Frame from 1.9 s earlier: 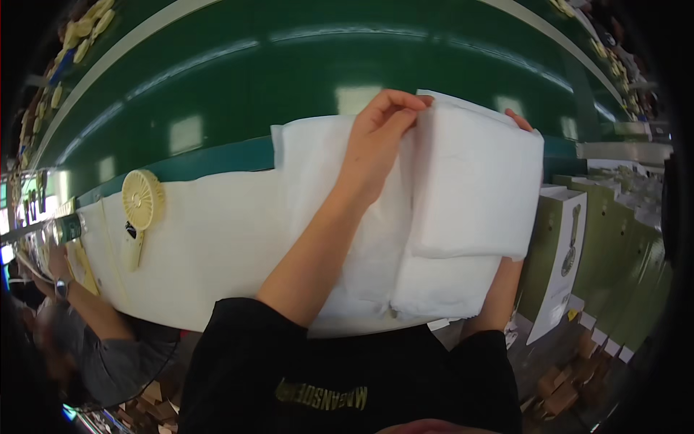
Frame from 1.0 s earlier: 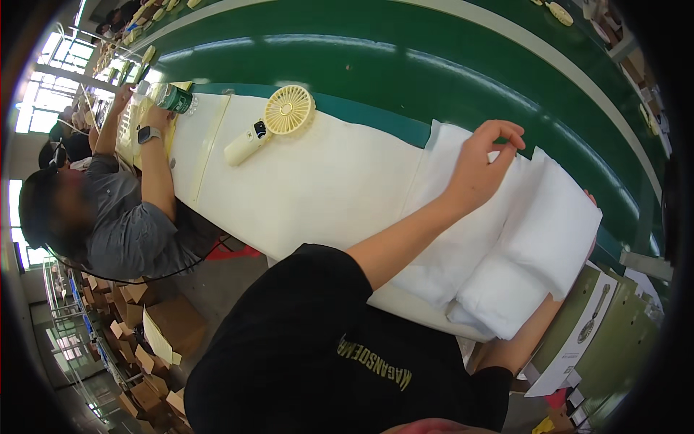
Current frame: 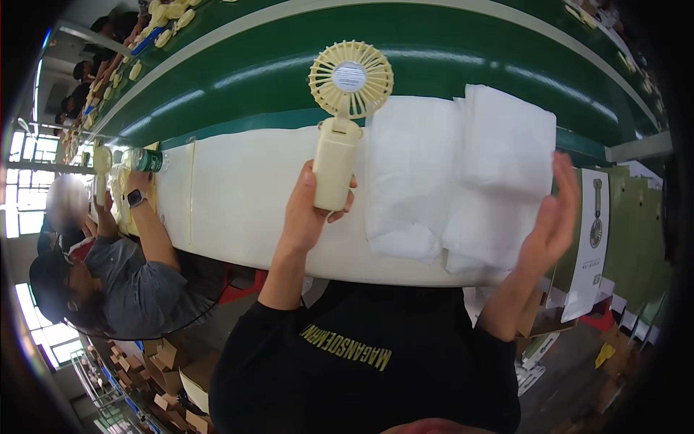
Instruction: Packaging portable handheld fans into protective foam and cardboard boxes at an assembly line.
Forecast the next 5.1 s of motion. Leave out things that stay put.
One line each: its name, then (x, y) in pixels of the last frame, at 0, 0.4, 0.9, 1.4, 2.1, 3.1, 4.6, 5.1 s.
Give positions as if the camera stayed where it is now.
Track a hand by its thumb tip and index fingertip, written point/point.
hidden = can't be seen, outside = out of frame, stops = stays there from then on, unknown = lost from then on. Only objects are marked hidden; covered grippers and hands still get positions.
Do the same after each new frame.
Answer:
cream handheld fan: (344, 122) (530, 246) (472, 291) (454, 262) (492, 194) (549, 328) hidden hidden
white foam sleeve: hidden (414, 173) (419, 169) (423, 192) (492, 168) (546, 334) (612, 71) outside
green and white fan box: (586, 241) (586, 241) (586, 241) (586, 241) (586, 241) (592, 240) (499, 39) (489, 20)
left hand: (308, 169)/(339, 164) (418, 273)/(416, 262) (420, 232)/(415, 229) (394, 182)/(406, 184) (445, 255)/(446, 230) (563, 273)/(597, 277) (439, 41)/outside (452, 28)/outside
right hand: (537, 192)/(553, 155) (540, 268)/(522, 222) (498, 304)/(458, 274) (472, 287)/(436, 249) (475, 224)/(504, 188) (570, 357)/(579, 338) (535, 55)/(551, 11) (537, 221)/(549, 205)

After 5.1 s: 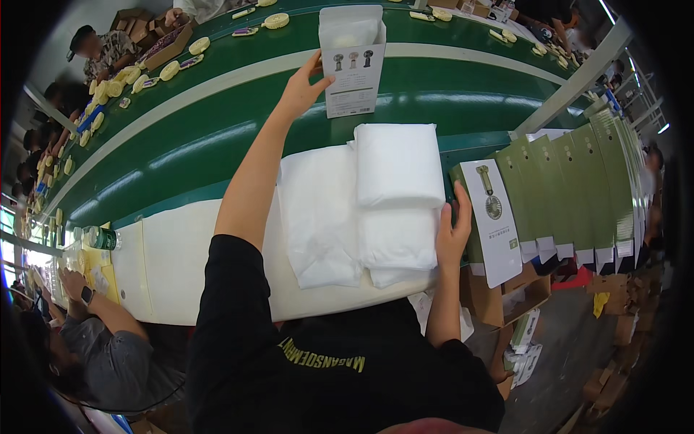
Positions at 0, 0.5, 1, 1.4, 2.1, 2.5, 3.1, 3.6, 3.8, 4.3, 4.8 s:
cream handheld fan: hidden hidden hidden hidden (153, 246) (158, 244) (326, 230) (395, 280) (354, 303) (328, 275) (328, 245)
white foam sleeve: hidden hidden hidden (303, 222) (303, 222) (303, 222) (303, 222) (314, 223) (312, 220) (305, 216) (313, 233)
left hand: (331, 81)/(320, 53) (282, 180)/(288, 186) (294, 233)/(291, 235) (323, 254)/(319, 245) (283, 253)/(281, 236) (158, 277)/(147, 267) (305, 280)/(311, 272) (336, 268)/(332, 266) (333, 266)/(331, 271) (276, 239)/(288, 246) (320, 286)/(320, 280)
right hand: (446, 204)/(451, 187) (449, 209)/(445, 197) (455, 212)/(450, 203) (458, 212)/(451, 204) (465, 210)/(460, 202) (467, 208)/(463, 199) (346, 255)/(354, 217) (426, 292)/(375, 286) (379, 317)/(345, 297) (339, 307)/(333, 254) (342, 277)/(349, 228)

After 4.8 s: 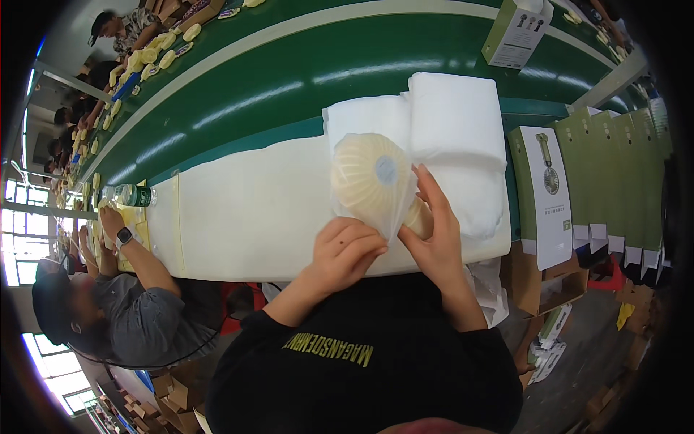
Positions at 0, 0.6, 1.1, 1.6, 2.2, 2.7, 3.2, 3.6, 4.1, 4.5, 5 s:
cream handheld fan: (385, 190) (483, 186) (522, 293) (605, 274) hidden hidden hidden hidden hidden hidden hidden
white foam sleeve: (372, 174) (489, 192) (526, 293) (600, 274) outside outside stops
green and white fan box: (542, 193) (542, 193) (548, 192) (588, 172) (434, 23) (454, 22) stops
left hand: (370, 236)/(371, 229) (424, 253)/(429, 221) (518, 220)/(547, 221) (535, 185)/(568, 158) (414, 27)/outside (381, 65)/(369, 40) (350, 194)/(355, 193) (358, 200)/(362, 199) (351, 199)/(357, 199) (353, 202)/(359, 202) (346, 198)/(349, 193)
right hand: (394, 229)/(406, 176) (442, 258)/(455, 262) (540, 283)/(546, 282) (640, 323)/(652, 273) (500, 182)/(506, 167) (500, 187)/(500, 176) (559, 301)/(554, 253) (570, 413)/(574, 409) outside (552, 402)/(553, 389) (505, 180)/(495, 176)

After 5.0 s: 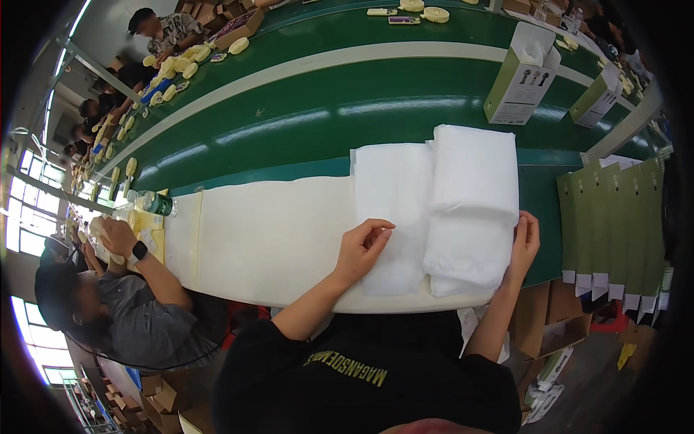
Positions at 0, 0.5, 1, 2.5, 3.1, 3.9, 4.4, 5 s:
cream handheld fan: hidden (202, 223) (206, 221) (477, 268) (437, 284) (469, 247) (532, 327) (553, 389)
white foam sleeve: (390, 212) (390, 212) (390, 212) (393, 214) (395, 215) (439, 215) (510, 317) (560, 376)
left hand: (388, 231)/(391, 227) (375, 234)/(380, 231) (204, 241)/(190, 229) (399, 272)/(398, 267) (388, 242)/(395, 244) (432, 292)/(422, 255) (480, 355)/(489, 348) unknown
right hand: (527, 218)/(519, 215) (524, 220)/(517, 215) (526, 221)/(522, 214) (491, 288)/(459, 256) (458, 302)/(422, 278) (448, 270)/(471, 233) (483, 302)/(536, 307) (572, 406)/(595, 340)

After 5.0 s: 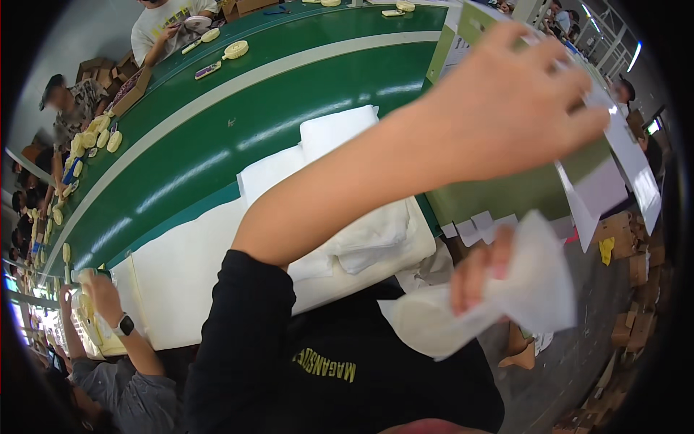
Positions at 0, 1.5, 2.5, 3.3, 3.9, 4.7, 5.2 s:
cream handheld fan: hidden (145, 284) (357, 223) (296, 263) (300, 257) (312, 234) (287, 222)
white foam sleeve: hidden (275, 223) (277, 222) (265, 220) (266, 216) (317, 195) (289, 183)
green and white fan box: (548, 114) (360, 57) stops
left hand: (544, 123)/(574, 115) (146, 281)/(133, 271) (295, 262)/(290, 259) (245, 248)/(256, 248) (262, 243)/(261, 238) (297, 270)/(289, 239) (268, 254)/(291, 234)
right hand: (524, 315)/(502, 245) (358, 196)/(356, 164) (369, 230)/(347, 215) (319, 287)/(316, 245) (321, 283)/(312, 240) (329, 214)/(334, 193) (318, 225)/(322, 215)

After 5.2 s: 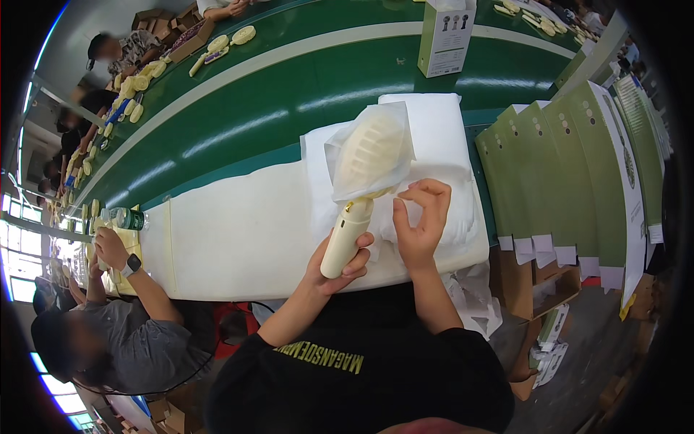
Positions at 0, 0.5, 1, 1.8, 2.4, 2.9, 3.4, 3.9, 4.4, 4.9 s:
cream handheld fan: (360, 193) (367, 187) (384, 183) (489, 270) (552, 278) (311, 26) (337, 28) hidden hidden hidden
white foam sleeve: (371, 152) (377, 154) (393, 148) (485, 269) (551, 281) (328, 20) (339, 19) (346, 19) (364, 17) (375, 13)
green and white fan box: (605, 179) (605, 179) (605, 179) (611, 172) (548, 100) (328, 45) (327, 60) stops
left hand: (329, 223)/(358, 207) (336, 224)/(334, 190) (366, 230)/(305, 191) (598, 241)/(629, 247) (449, 96)/(490, 59) (323, 71)/(310, 43) (333, 68)/(306, 42) (318, 14)/(311, 13) (332, 17)/(324, 27) (344, 11)/(343, 12)
right hand: (393, 204)/(401, 194) (381, 226)/(385, 220) (383, 224)/(388, 214) (507, 271)/(526, 233) (620, 347)/(633, 305) (415, 161)/(437, 120) (431, 213)/(441, 188) (430, 217)/(432, 198) (428, 219)/(426, 204) (427, 219)/(425, 207)

